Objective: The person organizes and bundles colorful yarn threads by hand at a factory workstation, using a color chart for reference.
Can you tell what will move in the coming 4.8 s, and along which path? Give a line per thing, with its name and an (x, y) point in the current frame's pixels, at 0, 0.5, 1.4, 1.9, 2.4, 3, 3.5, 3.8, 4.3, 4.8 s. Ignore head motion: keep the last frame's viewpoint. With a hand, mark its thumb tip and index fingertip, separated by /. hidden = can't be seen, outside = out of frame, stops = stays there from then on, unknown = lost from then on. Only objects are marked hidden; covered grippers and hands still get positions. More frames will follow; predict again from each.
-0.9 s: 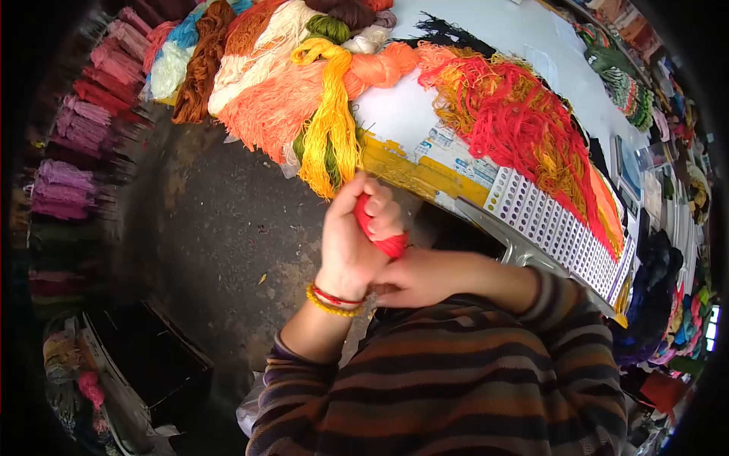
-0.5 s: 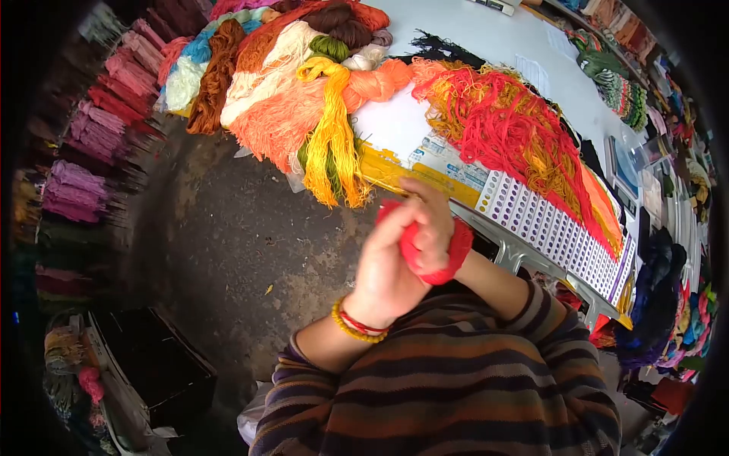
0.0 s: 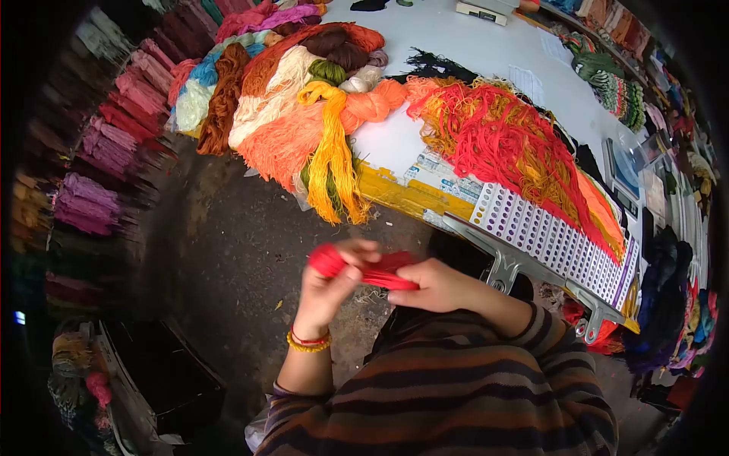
bright red yarn bundle: (370, 269) (392, 291) (369, 249) (405, 227) (281, 174) (309, 136) (319, 125) (325, 121) stops
left hand: (359, 270)/(361, 267) (394, 304)/(408, 318) (364, 247)/(347, 258) (389, 249)/(369, 208) (266, 119)/(265, 114) (374, 112)/(356, 86) (377, 116)/(361, 87) (379, 119)/(363, 89) (429, 197)/(413, 168) (433, 194)/(420, 171)
right hand: (394, 299)/(406, 292) (405, 282)/(386, 273) (383, 283)/(381, 246) (384, 238)/(375, 219) (417, 219)/(416, 193) (420, 228)/(414, 193) (432, 212)/(435, 193) (483, 218)/(488, 200) (557, 241)/(563, 226) (560, 242)/(562, 232)

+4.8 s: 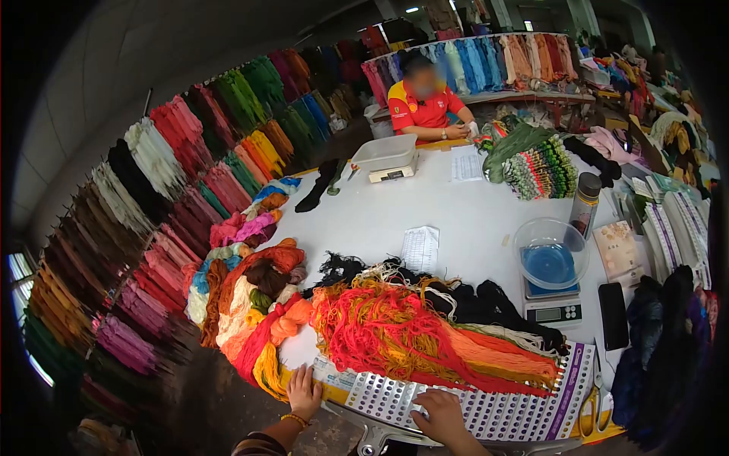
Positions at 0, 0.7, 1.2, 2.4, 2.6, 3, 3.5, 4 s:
large rust-orange yarn skein: (247, 264) (247, 264) (247, 264) (247, 264) (248, 268) (239, 242) (164, 259) (227, 334)
left hand: (319, 386)/(309, 370) (316, 387)/(309, 372) (314, 387)/(309, 372) (274, 251)/(272, 238) (275, 253)/(275, 246) (209, 230)/(207, 231) (101, 234)/(99, 227) (98, 297)/(101, 283)
right hand: (413, 413)/(417, 404) (414, 412)/(417, 405) (417, 405)/(418, 403) (402, 391)/(400, 389) (404, 391)/(403, 389) (406, 396)/(407, 394) (416, 399)/(417, 397) (233, 436)/(239, 392)

